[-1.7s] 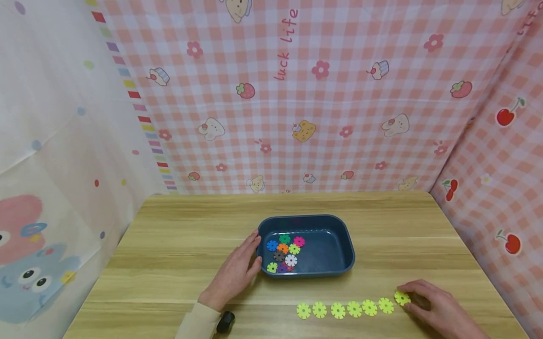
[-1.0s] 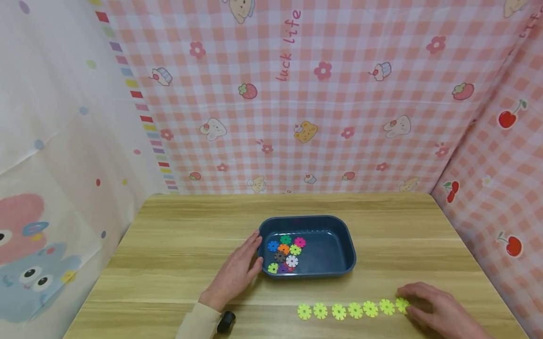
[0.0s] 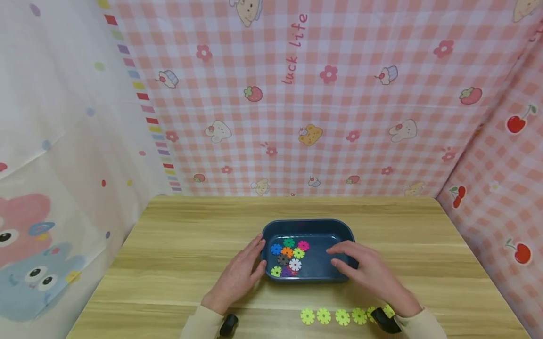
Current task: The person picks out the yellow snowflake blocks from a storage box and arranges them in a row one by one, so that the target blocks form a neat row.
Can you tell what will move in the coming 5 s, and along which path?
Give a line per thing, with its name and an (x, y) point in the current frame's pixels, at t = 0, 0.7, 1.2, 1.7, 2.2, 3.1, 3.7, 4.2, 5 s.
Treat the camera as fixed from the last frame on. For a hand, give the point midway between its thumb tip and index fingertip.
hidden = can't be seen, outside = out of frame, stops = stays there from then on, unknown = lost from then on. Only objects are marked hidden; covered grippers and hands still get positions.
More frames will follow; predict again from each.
right hand: (325, 254) (300, 249) (294, 250) (299, 254) (303, 255) (300, 257) (299, 256) (299, 254) (305, 250)

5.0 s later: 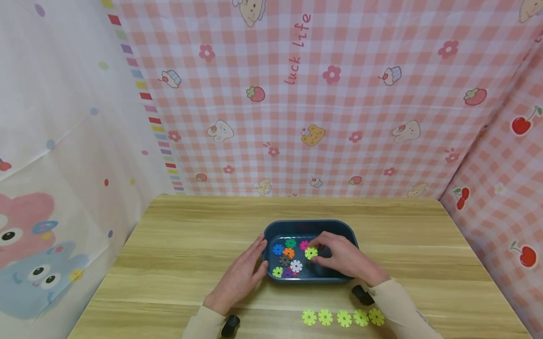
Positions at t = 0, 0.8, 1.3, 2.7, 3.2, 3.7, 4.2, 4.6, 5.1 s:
yellow snowflake block: (311, 253) (323, 253) (335, 255) (379, 272) (392, 277) (406, 283) (418, 291) (423, 299) (430, 309)
right hand: (307, 250) (318, 251) (329, 252) (369, 267) (382, 272) (396, 279) (407, 287) (412, 294) (420, 304)

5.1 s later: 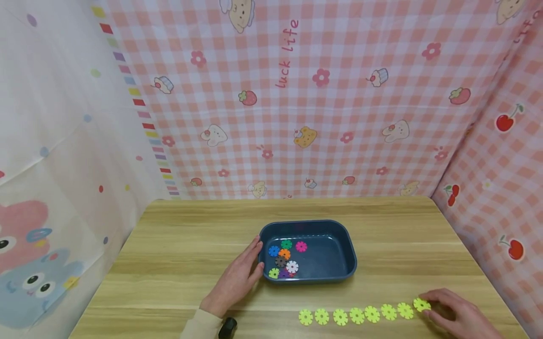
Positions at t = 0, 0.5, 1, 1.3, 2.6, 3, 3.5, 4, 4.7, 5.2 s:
right hand: (413, 300) (412, 304) (411, 300) (407, 286) (319, 262) (295, 259) (280, 258) (272, 257) (269, 264) (274, 263)

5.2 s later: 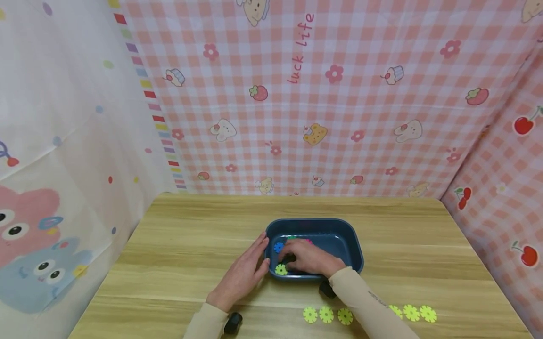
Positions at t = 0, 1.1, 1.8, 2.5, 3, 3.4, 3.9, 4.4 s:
yellow snowflake block: (281, 269) (284, 268) (286, 264) (291, 260) (296, 257) (300, 256) (309, 256) (322, 258)
right hand: (280, 260) (281, 264) (281, 260) (285, 256) (291, 254) (295, 254) (305, 254) (316, 256)

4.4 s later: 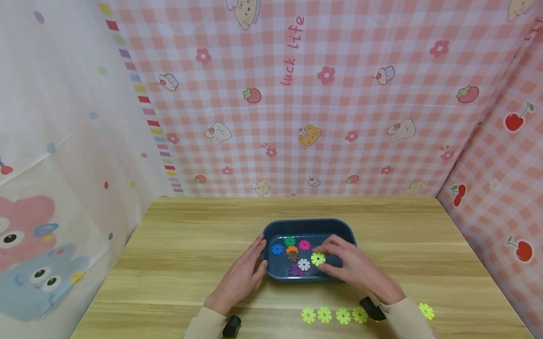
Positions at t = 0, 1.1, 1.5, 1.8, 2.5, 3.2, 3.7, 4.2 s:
yellow snowflake block: (318, 258) (351, 262) (363, 263) (371, 264) (399, 272) (425, 284) (435, 294) (445, 305)
right hand: (312, 256) (343, 259) (354, 259) (362, 261) (388, 267) (414, 279) (426, 289) (438, 299)

